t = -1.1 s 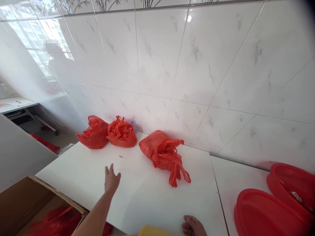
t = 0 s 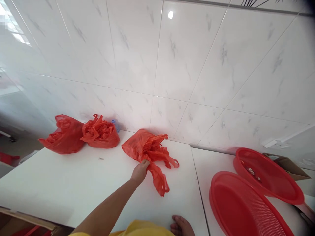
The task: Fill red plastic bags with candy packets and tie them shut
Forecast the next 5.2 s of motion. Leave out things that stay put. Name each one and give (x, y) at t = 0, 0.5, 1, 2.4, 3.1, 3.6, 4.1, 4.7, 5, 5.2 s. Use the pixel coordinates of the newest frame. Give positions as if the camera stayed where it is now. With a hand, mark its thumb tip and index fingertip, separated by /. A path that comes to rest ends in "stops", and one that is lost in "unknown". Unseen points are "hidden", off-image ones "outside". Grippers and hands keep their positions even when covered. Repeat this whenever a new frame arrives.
red plastic bag: (164, 157) (160, 158) (178, 177) (163, 191) (161, 185) (173, 186) (171, 179) (162, 184) (162, 182) (162, 189)
red plastic bag: (158, 178) (144, 187) (148, 184) (120, 165) stops
left hand: (143, 169)/(150, 166) (131, 184)/(138, 171) (143, 177)/(145, 168) (155, 196)/(154, 192) unknown
right hand: (173, 213)/(173, 218) (166, 176)/(164, 167) (180, 191)/(183, 187) (170, 203)/(171, 195) (184, 192)/(183, 195) unknown

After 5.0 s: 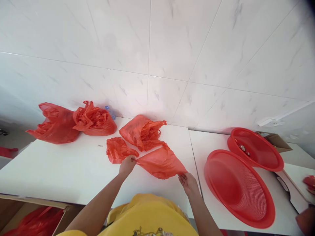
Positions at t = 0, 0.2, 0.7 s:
red plastic bag: (161, 163) (161, 169) (158, 176)
left hand: (135, 162)/(137, 161) (143, 170)/(144, 157) (144, 165)/(146, 166)
right hand: (181, 171)/(183, 173) (179, 168)/(181, 170) (175, 167)/(176, 164)

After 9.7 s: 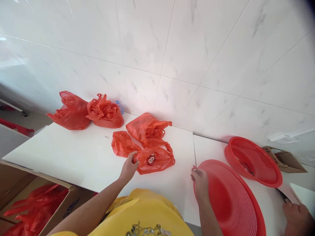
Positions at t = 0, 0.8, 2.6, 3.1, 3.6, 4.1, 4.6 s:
red plastic bag: (155, 161) (153, 162) hidden (156, 166) (156, 164) (159, 164) (159, 170)
right hand: (193, 171)/(195, 170) (171, 163)/(174, 163) (172, 170)/(181, 162) (175, 162)/(172, 160) (174, 159)/(174, 152) (190, 159)/(172, 160) (161, 164)/(159, 156)

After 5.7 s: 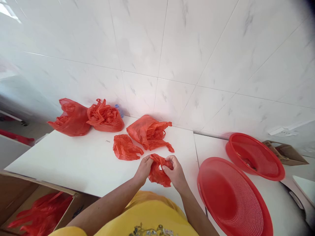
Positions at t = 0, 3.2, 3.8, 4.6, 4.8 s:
red plastic bag: (159, 171) (89, 143) stops
red plastic bag: (125, 147) (125, 148) (137, 155) (158, 168) (157, 167)
left hand: (157, 157)/(157, 162) (129, 168)/(128, 154) unknown

